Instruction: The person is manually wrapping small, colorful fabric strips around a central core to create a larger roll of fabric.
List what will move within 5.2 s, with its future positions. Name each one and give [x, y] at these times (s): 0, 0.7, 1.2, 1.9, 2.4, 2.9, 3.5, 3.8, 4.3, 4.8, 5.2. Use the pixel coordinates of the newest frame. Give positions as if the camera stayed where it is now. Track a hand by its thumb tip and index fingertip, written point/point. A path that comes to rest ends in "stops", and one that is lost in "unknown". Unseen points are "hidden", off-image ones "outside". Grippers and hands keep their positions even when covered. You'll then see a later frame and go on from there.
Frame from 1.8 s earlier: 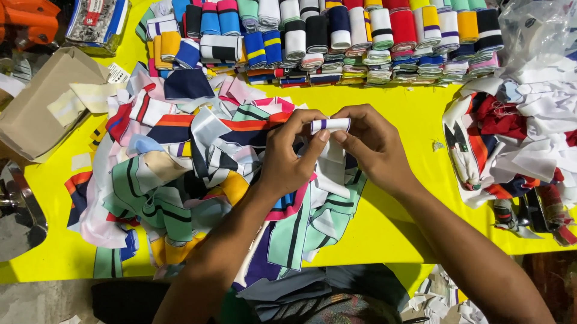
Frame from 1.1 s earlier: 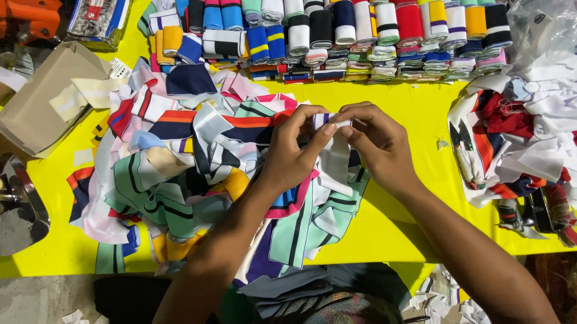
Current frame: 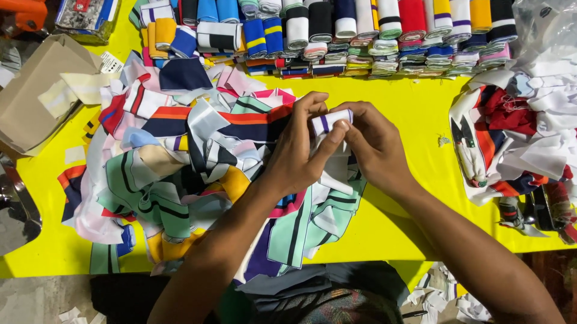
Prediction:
left hand: [343, 133]/[328, 98] [332, 122]/[332, 116] [329, 119]/[331, 107] [325, 121]/[326, 101] [328, 118]/[325, 105] [333, 122]/[330, 113] [330, 118]/[331, 114] [331, 124]/[332, 109] [327, 125]/[324, 97] [334, 126]/[329, 116] [335, 126]/[332, 120]
right hand: [346, 125]/[335, 110] [348, 122]/[342, 110] [348, 124]/[344, 107] [351, 119]/[343, 97] [350, 117]/[344, 88] [351, 125]/[343, 111] [347, 127]/[340, 112] [350, 121]/[343, 102] [352, 128]/[343, 109] [348, 123]/[340, 110] [350, 126]/[340, 115]

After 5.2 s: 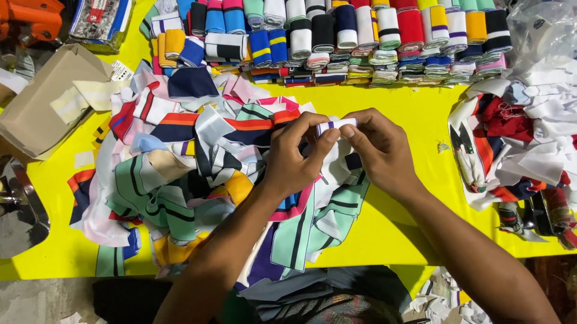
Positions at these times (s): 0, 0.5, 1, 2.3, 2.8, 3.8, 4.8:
left hand: [336, 133]/[332, 127] [335, 133]/[332, 122] [331, 135]/[328, 112] [341, 135]/[332, 113] [330, 126]/[329, 113] [332, 132]/[332, 131] [334, 133]/[331, 128]
right hand: [350, 132]/[340, 122] [346, 134]/[342, 113] [352, 132]/[343, 116] [346, 133]/[337, 118] [348, 128]/[341, 107] [347, 132]/[338, 111] [350, 129]/[338, 119]

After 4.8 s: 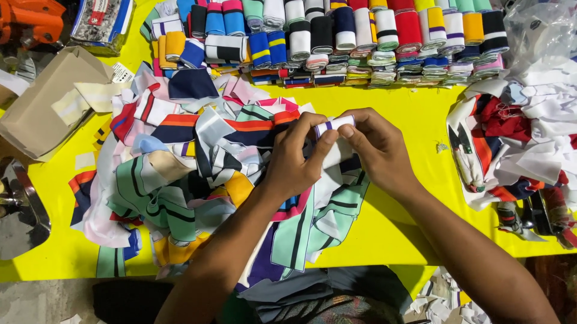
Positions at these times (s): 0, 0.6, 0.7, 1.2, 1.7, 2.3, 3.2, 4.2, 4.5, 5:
white fabric strip with purple stripe: [334, 127] [335, 127] [332, 126] [328, 129] [335, 124] [335, 122] [290, 42] [280, 46] [277, 46] [277, 42]
left hand: [333, 134]/[330, 129] [324, 127]/[323, 113] [323, 129]/[321, 112] [338, 138]/[327, 100] [333, 132]/[329, 115] [331, 128]/[328, 119] [301, 103]/[289, 108] [288, 93]/[286, 74] [287, 95]/[283, 74] [291, 113]/[290, 106]
right hand: [348, 130]/[337, 120] [343, 136]/[336, 113] [342, 137]/[335, 116] [337, 136]/[330, 111] [346, 130]/[338, 111] [346, 128]/[348, 103] [296, 25]/[295, 20] [283, 29]/[277, 20] [273, 32]/[280, 29] [292, 35]/[281, 29]

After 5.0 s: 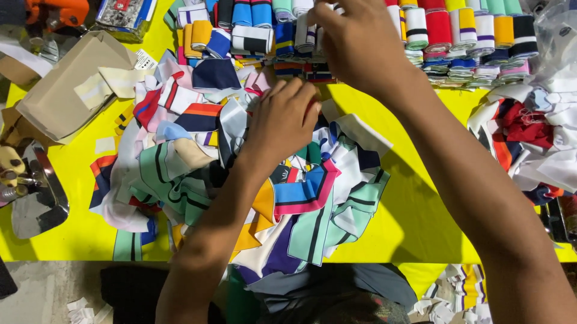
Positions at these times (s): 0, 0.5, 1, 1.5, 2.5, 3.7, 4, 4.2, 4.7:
navy and orange fabric strip with pale backing: [206, 118] [300, 149] [324, 144] [372, 144] [427, 122] [419, 101] [381, 112] [381, 116] [386, 133]
left hand: [315, 105]/[315, 98] [291, 147]/[298, 138] [315, 146]/[318, 135] [382, 128]/[380, 123] [396, 171]/[398, 115] [406, 79]/[429, 59] [418, 63]/[450, 39] [421, 60]/[452, 55] [417, 101]/[443, 96]
right hand: [323, 25]/[314, 19] [312, 144]/[307, 133] [354, 137]/[338, 130] [405, 159]/[404, 154] [491, 119]/[474, 116] [428, 155]/[415, 155] [372, 195]/[386, 197] [366, 208]/[367, 190] [369, 171]/[378, 172]

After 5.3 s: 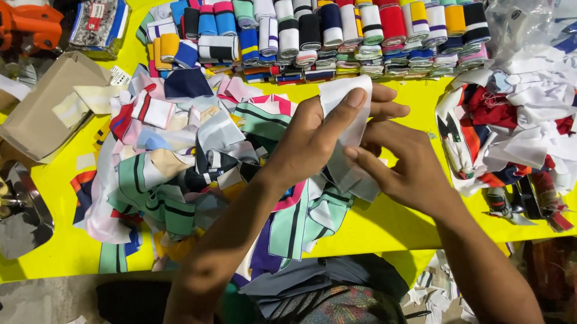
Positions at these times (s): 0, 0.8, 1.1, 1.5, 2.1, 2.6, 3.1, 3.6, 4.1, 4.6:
navy and orange fabric strip with pale backing: [349, 135] [340, 135] [338, 134] [332, 123] [333, 119] [333, 121] [333, 121] [329, 114] [332, 120] [331, 114]
left hand: [358, 98]/[392, 94] [333, 119]/[332, 97] [318, 110]/[319, 106] [312, 115]/[324, 111] [323, 123]/[323, 110] [315, 119]/[325, 113] [324, 123]/[327, 112] [320, 118]/[322, 111] [315, 122]/[325, 117] [321, 118]/[321, 103]
right hand: [347, 156]/[361, 155] [351, 113]/[345, 108] [346, 115]/[338, 109] [350, 116]/[340, 111] [343, 119]/[340, 107] [348, 118]/[341, 109] [339, 126]/[341, 105] [341, 123]/[336, 111] [353, 116]/[344, 113] [342, 121]/[343, 108]

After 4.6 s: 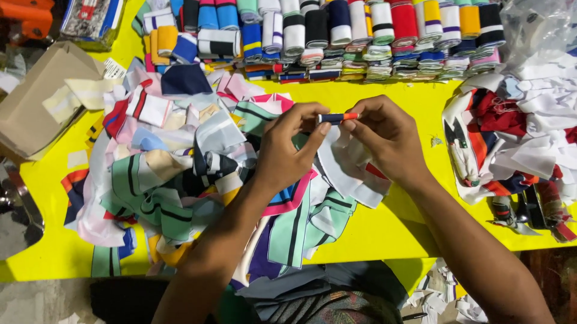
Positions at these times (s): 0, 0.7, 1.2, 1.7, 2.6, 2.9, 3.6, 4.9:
left hand: [326, 123]/[327, 108] [325, 127]/[327, 119] [329, 125]/[329, 119] [326, 130]/[331, 121] [331, 125]/[333, 119] [333, 126]/[333, 118] [323, 136]/[332, 121] [326, 122]/[331, 114]
right hand: [347, 126]/[349, 112] [352, 124]/[349, 113] [346, 130]/[344, 115] [352, 127]/[346, 115] [349, 126]/[343, 116] [348, 128]/[342, 117] [364, 128]/[353, 116] [343, 129]/[343, 117]

